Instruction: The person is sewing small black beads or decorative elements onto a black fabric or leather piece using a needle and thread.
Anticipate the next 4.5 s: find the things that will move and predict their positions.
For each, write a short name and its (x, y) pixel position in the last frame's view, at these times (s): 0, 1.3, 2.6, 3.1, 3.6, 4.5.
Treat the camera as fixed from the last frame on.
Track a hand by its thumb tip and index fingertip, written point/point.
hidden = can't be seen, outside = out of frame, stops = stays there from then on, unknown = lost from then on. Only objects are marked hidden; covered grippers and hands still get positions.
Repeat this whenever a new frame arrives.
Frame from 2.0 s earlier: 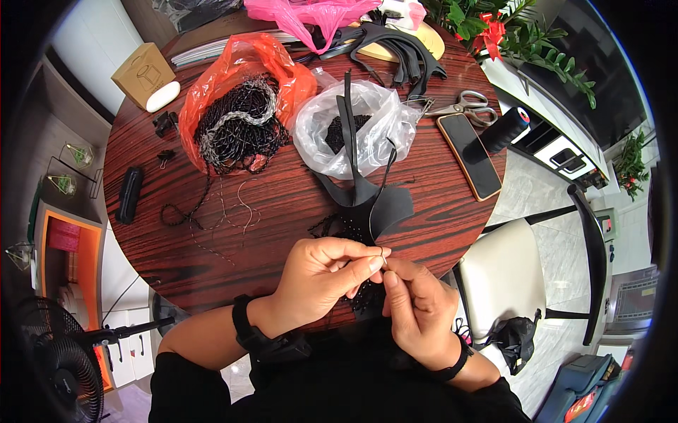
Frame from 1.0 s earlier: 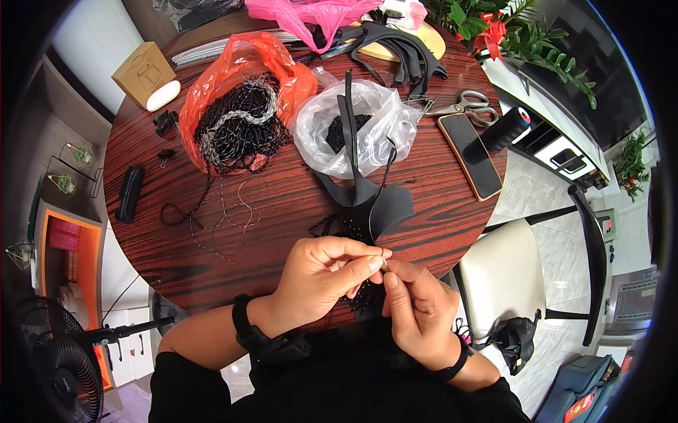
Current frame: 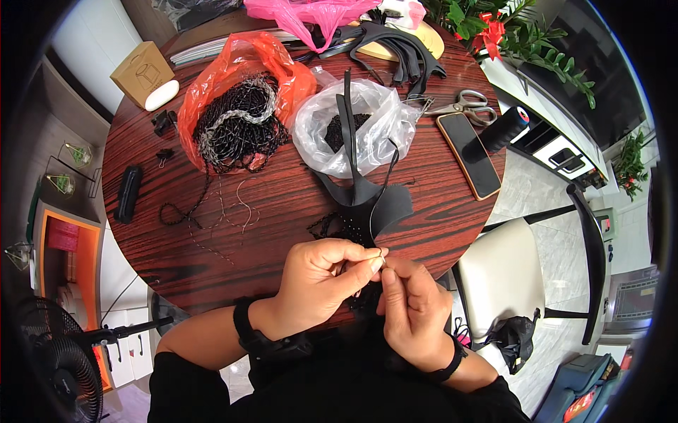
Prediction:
left hand: (371, 263)/(381, 254) (375, 260)/(381, 251) (374, 259)/(369, 264) (373, 266)/(357, 280) (368, 267)/(352, 280) (374, 260)/(378, 256)

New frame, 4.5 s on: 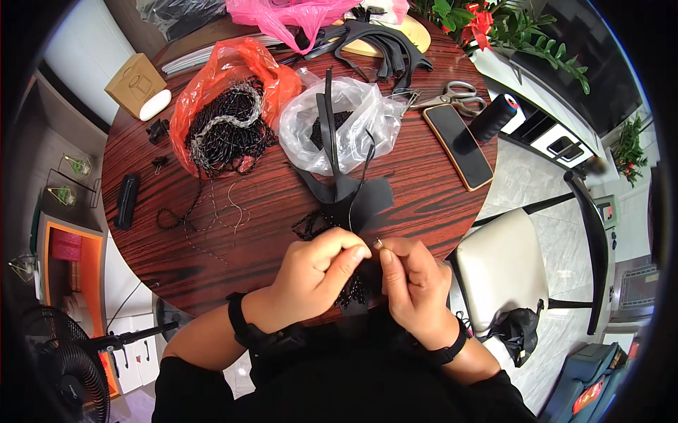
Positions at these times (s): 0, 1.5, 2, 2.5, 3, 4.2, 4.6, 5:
sewing needle with black thread: (379, 244) (374, 245) (373, 244) (372, 245) (369, 246) (411, 234) (369, 243) (363, 244)
left hand: (362, 254)/(366, 250) (363, 258)/(363, 256) (364, 261)/(365, 259) (361, 253)/(361, 251) (363, 256)/(367, 260) (350, 235)/(359, 237) (351, 243)/(360, 244) (351, 244)/(354, 250)
right hand: (383, 255)/(383, 249) (377, 257)/(383, 248) (380, 254)/(380, 252) (375, 255)/(381, 246) (377, 251)/(379, 245) (417, 239)/(417, 238) (366, 248)/(367, 244) (370, 246)/(374, 251)

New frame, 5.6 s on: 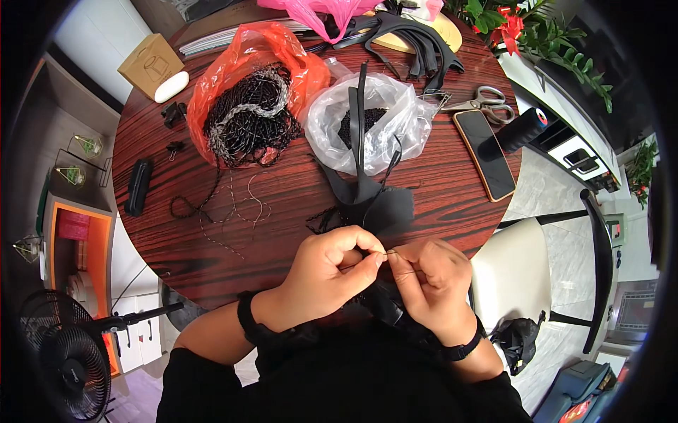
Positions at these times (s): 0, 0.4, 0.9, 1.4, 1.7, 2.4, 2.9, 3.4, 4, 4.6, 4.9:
black leather piece with beaded fringe: (368, 209) (368, 209) (368, 209) (368, 209) (368, 209) (368, 209) (368, 209) (368, 209) (368, 209) (368, 209) (357, 247)
sewing needle with black thread: (389, 253) (390, 255) (399, 240) (389, 253) (383, 260) (392, 260) (388, 267) (393, 267) (392, 262) hidden hidden
strand of black beads: hidden hidden hidden hidden hidden hidden hidden hidden hidden (311, 322) (281, 320)
left hand: (378, 257)/(380, 259) (375, 263)/(376, 266) (367, 267)/(369, 271) (379, 266)/(376, 268) (379, 270)/(376, 271) (379, 269)/(380, 274) (379, 269)/(382, 272) (381, 271)/(384, 277) (373, 272)/(379, 277) (313, 270)/(323, 266) (275, 267)/(285, 264)
right hand: (395, 254)/(404, 261) (394, 259)/(401, 265) (401, 245)/(407, 254) (407, 255)/(406, 254) (387, 258)/(394, 271) (399, 239)/(410, 259) (393, 246)/(397, 265) (392, 245)/(409, 265) (413, 239)/(407, 260) (393, 284)/(389, 267) (374, 279)/(378, 274)

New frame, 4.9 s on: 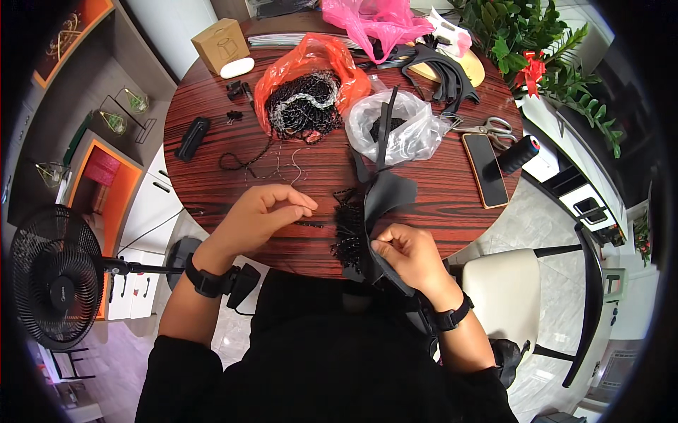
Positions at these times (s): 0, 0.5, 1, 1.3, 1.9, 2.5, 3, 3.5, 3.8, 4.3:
black leather piece with beaded fringe: (368, 214) (364, 213) (356, 210) (356, 210) (356, 210) (356, 210) (362, 209) (351, 200) (349, 202) (367, 213)
sewing needle with black thread: hidden hidden hidden (479, 251) (484, 261) (423, 257) (370, 251) (370, 247) (366, 249) hidden
strand of black beads: (308, 223) (299, 221) (310, 225) (322, 227) (305, 219) (271, 246) stops
left hand: (303, 210)/(311, 211) (296, 205)/(301, 209) (297, 216)/(301, 212) (302, 226)/(306, 222) (268, 214)/(273, 208) (241, 221)/(243, 210) (357, 261)/(351, 242) (360, 270)/(353, 239) (345, 253)/(339, 232) (355, 260)/(349, 260)
right hand: (376, 246)/(380, 244) (383, 248)/(388, 246) (405, 244)/(407, 246) (476, 251)/(478, 256) (488, 265)/(493, 266) (414, 262)/(409, 235) (371, 257)/(372, 252) (378, 239)/(378, 249) (390, 224)/(384, 229) (368, 259)/(378, 262)

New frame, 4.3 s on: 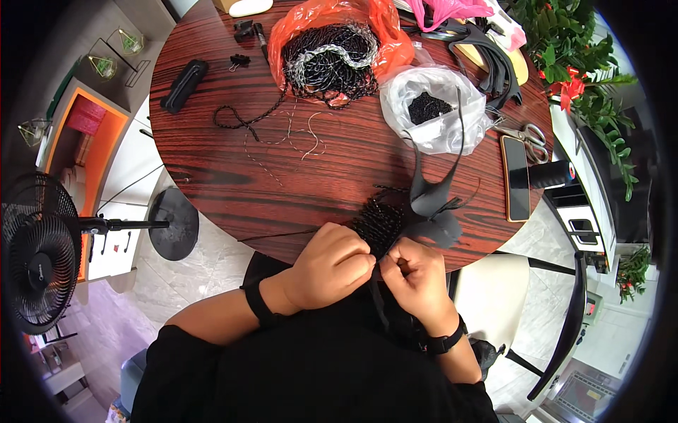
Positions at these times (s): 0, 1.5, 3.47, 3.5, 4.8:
black leather piece with beaded fringe: (408, 222) (421, 230) (434, 227) stops
strand of black beads: (281, 235) (281, 235) hidden hidden (390, 266)
left hand: (372, 261)/(367, 262) (371, 255)/(374, 248) (384, 251)/(388, 250) (383, 251)/(387, 249) (385, 260)/(384, 259)
right hand: (385, 260)/(396, 266) (393, 265)/(399, 270) (405, 250)/(412, 261) (405, 251)/(412, 262) (404, 263)/(415, 267)

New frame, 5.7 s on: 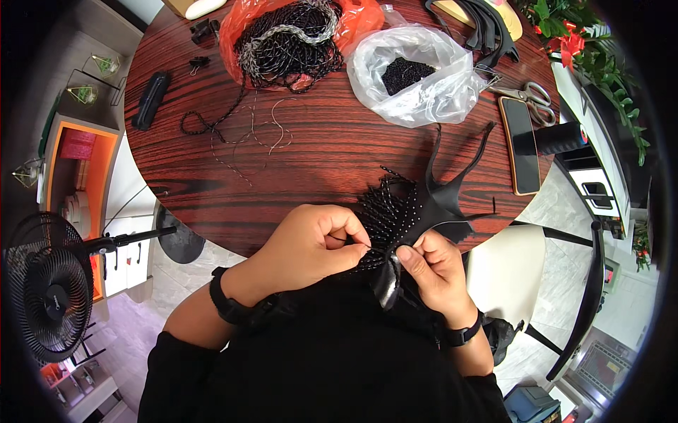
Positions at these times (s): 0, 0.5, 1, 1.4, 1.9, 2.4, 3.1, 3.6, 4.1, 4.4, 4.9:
black leather piece with beaded fringe: (417, 220) (418, 223) (418, 220) (420, 222) (418, 222) (400, 209) (388, 203) (363, 175) (372, 176) stops
sewing needle with black thread: hidden hidden (446, 264) hidden hidden hidden (361, 227) (367, 238) (384, 235) (392, 234) (400, 236)
strand of black beads: (374, 251) (370, 251) (371, 251) (372, 252) (368, 249) (325, 235) (270, 217) hidden hidden hidden hidden
left hand: (360, 254)/(362, 250) (359, 252)/(362, 246) (360, 253)/(363, 248) (358, 253)/(363, 250) (358, 250)/(361, 247) (352, 216)/(330, 191) (351, 218)/(334, 229) (336, 192)/(321, 207) (337, 196)/(323, 207) stops
right hand: (400, 253)/(409, 262) (410, 269)/(411, 269) (475, 265)/(458, 283) (445, 261)/(443, 266) (415, 265)/(415, 260) (385, 247)/(387, 246) (363, 232)/(364, 233) (365, 244)/(365, 245) (379, 244)/(376, 240) (389, 247)/(382, 238) (398, 242)/(392, 239)

